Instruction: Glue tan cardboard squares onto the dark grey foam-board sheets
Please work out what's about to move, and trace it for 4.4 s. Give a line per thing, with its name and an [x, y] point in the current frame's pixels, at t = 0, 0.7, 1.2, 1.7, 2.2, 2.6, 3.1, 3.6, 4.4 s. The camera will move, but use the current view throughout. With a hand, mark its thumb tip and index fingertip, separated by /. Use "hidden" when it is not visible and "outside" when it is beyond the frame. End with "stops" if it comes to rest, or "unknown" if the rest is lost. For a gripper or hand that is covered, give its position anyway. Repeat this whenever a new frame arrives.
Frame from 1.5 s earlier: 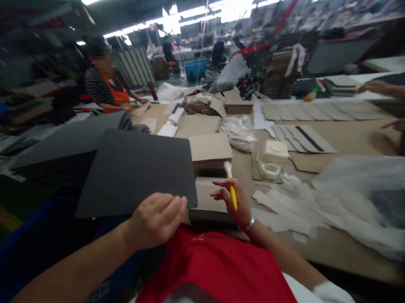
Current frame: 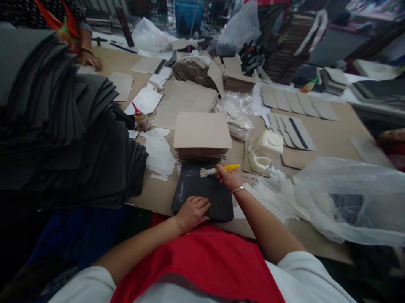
yellow-handled glue brush: [220, 170] [271, 173] [196, 108] [245, 124] [299, 161] [263, 174] [249, 196] [237, 192] [236, 192]
tan cardboard square: [202, 130] [202, 130] [202, 130] [202, 130] [204, 128] [220, 139] [208, 188] [204, 186] [204, 187]
left hand: [208, 219]/[210, 205] [218, 207]/[218, 193] [219, 156]/[219, 142] [213, 149]/[212, 143] [212, 138]/[211, 136] [211, 167]/[205, 153] [185, 193]/[184, 189] [180, 184]/[178, 191] [183, 185]/[178, 191]
right hand: [217, 163]/[217, 169] [261, 164]/[250, 165] [188, 112]/[189, 114] [240, 122]/[239, 126] [297, 155]/[283, 147] [252, 168]/[255, 167] [237, 194]/[241, 193] [230, 190]/[232, 190] [230, 190]/[231, 189]

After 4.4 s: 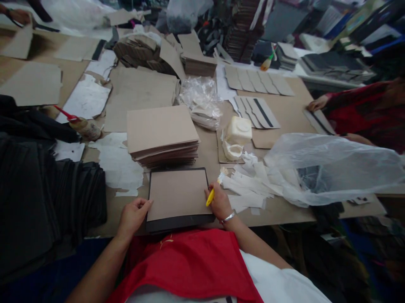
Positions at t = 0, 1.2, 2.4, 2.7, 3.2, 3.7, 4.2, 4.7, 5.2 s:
yellow-handled glue brush: [213, 191] [216, 187] [246, 190] [226, 214] [249, 212] [235, 183] [210, 172] [208, 172] [192, 183]
white paper strip: hidden hidden hidden hidden [234, 212] [194, 191] [177, 176] stops
left hand: [153, 200]/[150, 207] [149, 202]/[147, 194] [188, 209]/[187, 197] [188, 210]/[187, 197] [205, 211]/[203, 189] [183, 199]/[178, 198] [155, 175]/[153, 181] [154, 175]/[152, 179] [184, 196]/[183, 178]
right hand: [207, 191]/[208, 189] [208, 190]/[213, 183] [237, 193]/[233, 184] [224, 216]/[221, 212] [239, 208]/[241, 203] [220, 185]/[227, 179] [200, 175]/[203, 170] [199, 176]/[201, 169] [192, 190]/[187, 184]

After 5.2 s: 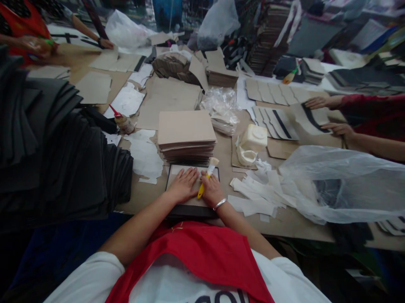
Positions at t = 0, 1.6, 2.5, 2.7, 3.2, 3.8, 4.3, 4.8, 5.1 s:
yellow-handled glue brush: [206, 178] [233, 204] [263, 154] [260, 154] [269, 161] [251, 130] [175, 104] [222, 102] [232, 121]
dark grey foam-board sheet: hidden [104, 211] [194, 192] stops
left hand: [198, 189]/[198, 173] [134, 271]/[150, 258] [178, 212]/[183, 196] [179, 212]/[181, 195] [184, 201]/[183, 186] [202, 157]/[201, 139] [203, 154]/[201, 139] [197, 143]/[196, 135] [195, 139]/[196, 138]
right hand: [205, 184]/[202, 178] [223, 202]/[222, 193] [260, 150]/[259, 156] [256, 153]/[256, 155] [263, 160]/[263, 160] [248, 125]/[248, 130] [168, 103]/[172, 108] [218, 101]/[218, 107] [225, 118]/[225, 123]

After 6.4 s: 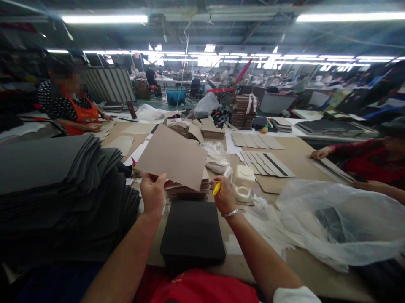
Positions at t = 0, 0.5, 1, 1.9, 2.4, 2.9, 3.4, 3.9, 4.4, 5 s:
yellow-handled glue brush: [220, 183] [230, 214] [223, 223] [220, 222] [222, 218] [218, 217] [214, 203] [206, 201] [241, 224] [224, 209]
tan cardboard square: [173, 157] [193, 205] [191, 224] stops
left hand: [165, 173]/[160, 172] [179, 221]/[177, 213] [166, 227]/[163, 239] [170, 224]/[166, 235] [170, 223]/[164, 233] [168, 225]/[162, 232] [186, 228]/[187, 221] [186, 230]/[188, 222] [189, 232]/[190, 225] [189, 231]/[190, 224]
right hand: [213, 182]/[215, 180] [221, 212]/[226, 210] [215, 223]/[217, 221] [215, 220]/[216, 218] [213, 221]/[214, 218] [212, 223]/[212, 219] [211, 200]/[209, 200] [201, 201]/[202, 203] [233, 220]/[229, 218] [220, 211]/[218, 210]

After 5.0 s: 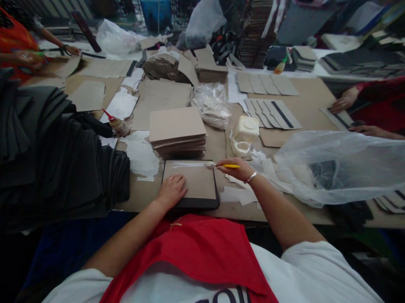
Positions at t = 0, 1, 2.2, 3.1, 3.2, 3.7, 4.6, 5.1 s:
yellow-handled glue brush: [223, 166] [246, 193] [213, 156] [215, 167] [220, 169] [189, 172] [217, 177] [216, 174]
white paper strip: hidden [239, 194] [186, 163] [186, 164] [186, 164] [186, 164] hidden hidden
dark grey foam-board sheet: hidden hidden hidden outside outside outside [185, 182] [189, 182]
left hand: [186, 188]/[186, 181] [215, 191]/[221, 179] [170, 162]/[167, 167] [168, 180]/[163, 169] [152, 185]/[152, 175] outside [187, 213]/[192, 200] [174, 207]/[173, 193]
right hand: [218, 168]/[216, 167] [237, 192]/[238, 190] [204, 161]/[207, 156] [211, 174]/[208, 167] [212, 173]/[211, 165] [173, 184]/[174, 170] [207, 182]/[210, 178] [207, 181]/[210, 175]

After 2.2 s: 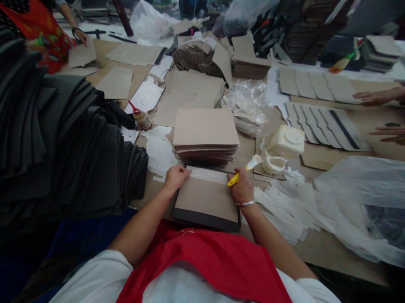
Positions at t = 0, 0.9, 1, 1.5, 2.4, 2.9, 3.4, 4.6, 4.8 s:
yellow-handled glue brush: [242, 173] [245, 188] [252, 194] [228, 215] [247, 204] [244, 197] [287, 156] [280, 166] [335, 172]
dark grey foam-board sheet: hidden outside outside outside [205, 198] [208, 197] stops
left hand: [190, 170]/[186, 175] [187, 195]/[183, 180] [171, 204]/[172, 191] outside [204, 238]/[213, 226] [189, 224]/[190, 208] [201, 203]/[202, 188] [216, 149]/[215, 138] [214, 135]/[214, 135]
right hand: [229, 175]/[234, 170] [237, 196]/[236, 187] [241, 198]/[241, 186] [202, 222]/[207, 207] [233, 207]/[237, 202] [232, 202]/[235, 196] [290, 154]/[268, 146] [272, 169]/[264, 162] [325, 174]/[313, 156]

